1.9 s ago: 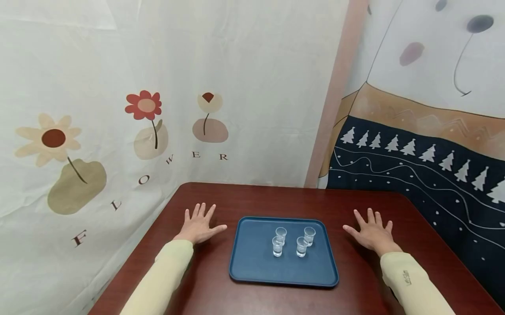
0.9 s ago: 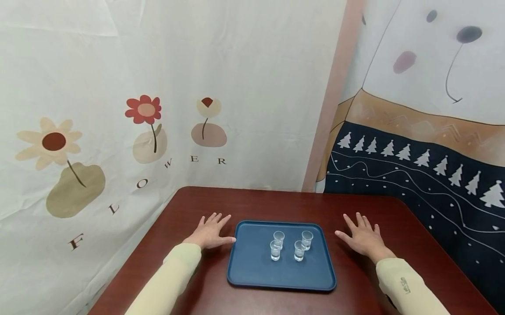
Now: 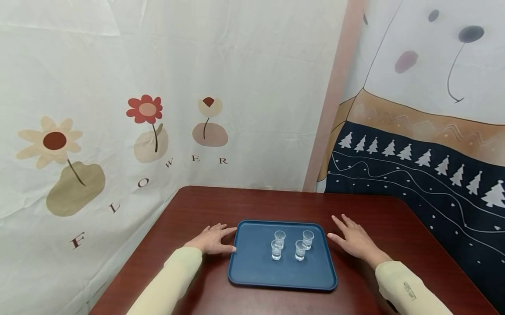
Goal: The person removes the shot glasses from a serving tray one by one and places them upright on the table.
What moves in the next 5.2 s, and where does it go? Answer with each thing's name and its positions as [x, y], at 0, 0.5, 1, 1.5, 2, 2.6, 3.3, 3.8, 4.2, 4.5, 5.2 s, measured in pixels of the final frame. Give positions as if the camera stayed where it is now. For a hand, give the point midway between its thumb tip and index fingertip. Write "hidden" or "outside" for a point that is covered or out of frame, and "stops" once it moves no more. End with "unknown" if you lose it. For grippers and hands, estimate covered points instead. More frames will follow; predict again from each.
clear shot glass: [308, 240] [308, 240] [308, 240] [307, 239] [307, 239] [317, 228] [345, 217] [346, 221] stops
right hand: [324, 227] [314, 230] [308, 234] [302, 240] [301, 239] [311, 227] [340, 215] [341, 220] [341, 221] [344, 217] [347, 204]

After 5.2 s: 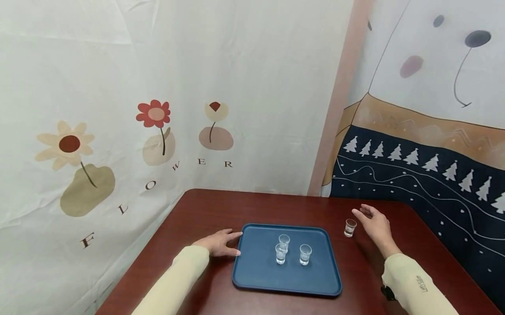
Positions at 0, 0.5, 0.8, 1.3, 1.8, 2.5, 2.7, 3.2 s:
right hand: [352, 208] [345, 203] [338, 207] [327, 217] [313, 237] [298, 255] [297, 256] [298, 248]

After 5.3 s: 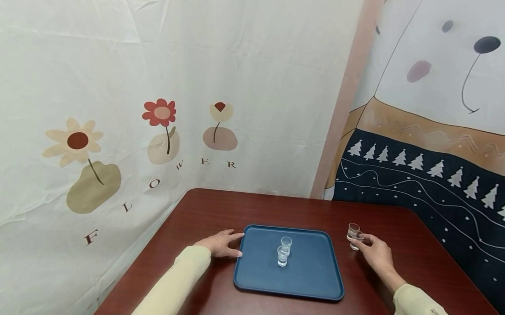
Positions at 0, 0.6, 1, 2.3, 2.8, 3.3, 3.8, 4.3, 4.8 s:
clear shot glass: [282, 256] [282, 256] [282, 256] [282, 256] [282, 256] [282, 256] [282, 256] [282, 258] [293, 258]
right hand: [351, 238] [353, 239] [353, 238] [316, 233] [295, 249] [281, 256] [275, 257] [275, 258] [284, 258]

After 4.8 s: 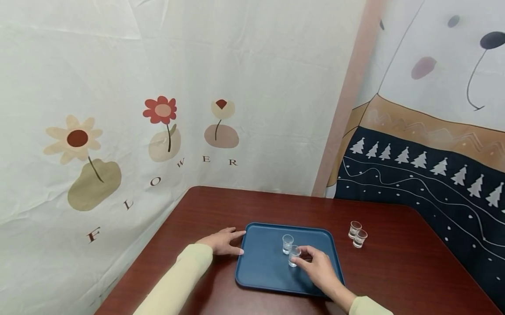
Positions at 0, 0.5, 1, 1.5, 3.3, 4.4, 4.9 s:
clear shot glass: [294, 256] [321, 254] [348, 247] [363, 251] stops
right hand: [286, 257] [314, 253] [341, 246] [358, 248] [365, 235] [327, 235] [316, 239]

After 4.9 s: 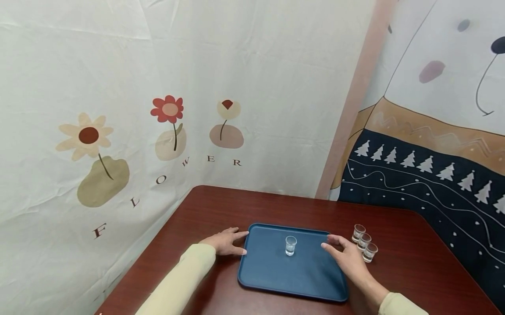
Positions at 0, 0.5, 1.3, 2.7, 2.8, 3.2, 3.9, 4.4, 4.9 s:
right hand: [319, 241] [312, 243] [309, 243] [300, 245] [299, 245] [297, 245] [292, 245] [288, 245] [283, 243]

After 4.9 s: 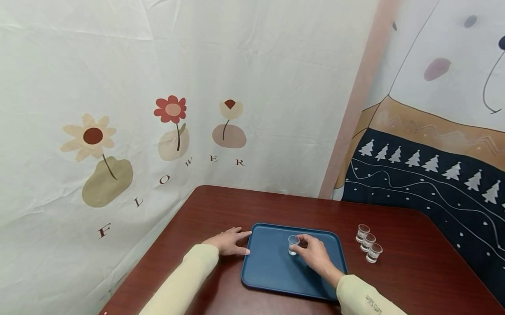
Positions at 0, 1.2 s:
clear shot glass: [294, 245] [365, 257]
right hand: [286, 243] [359, 254]

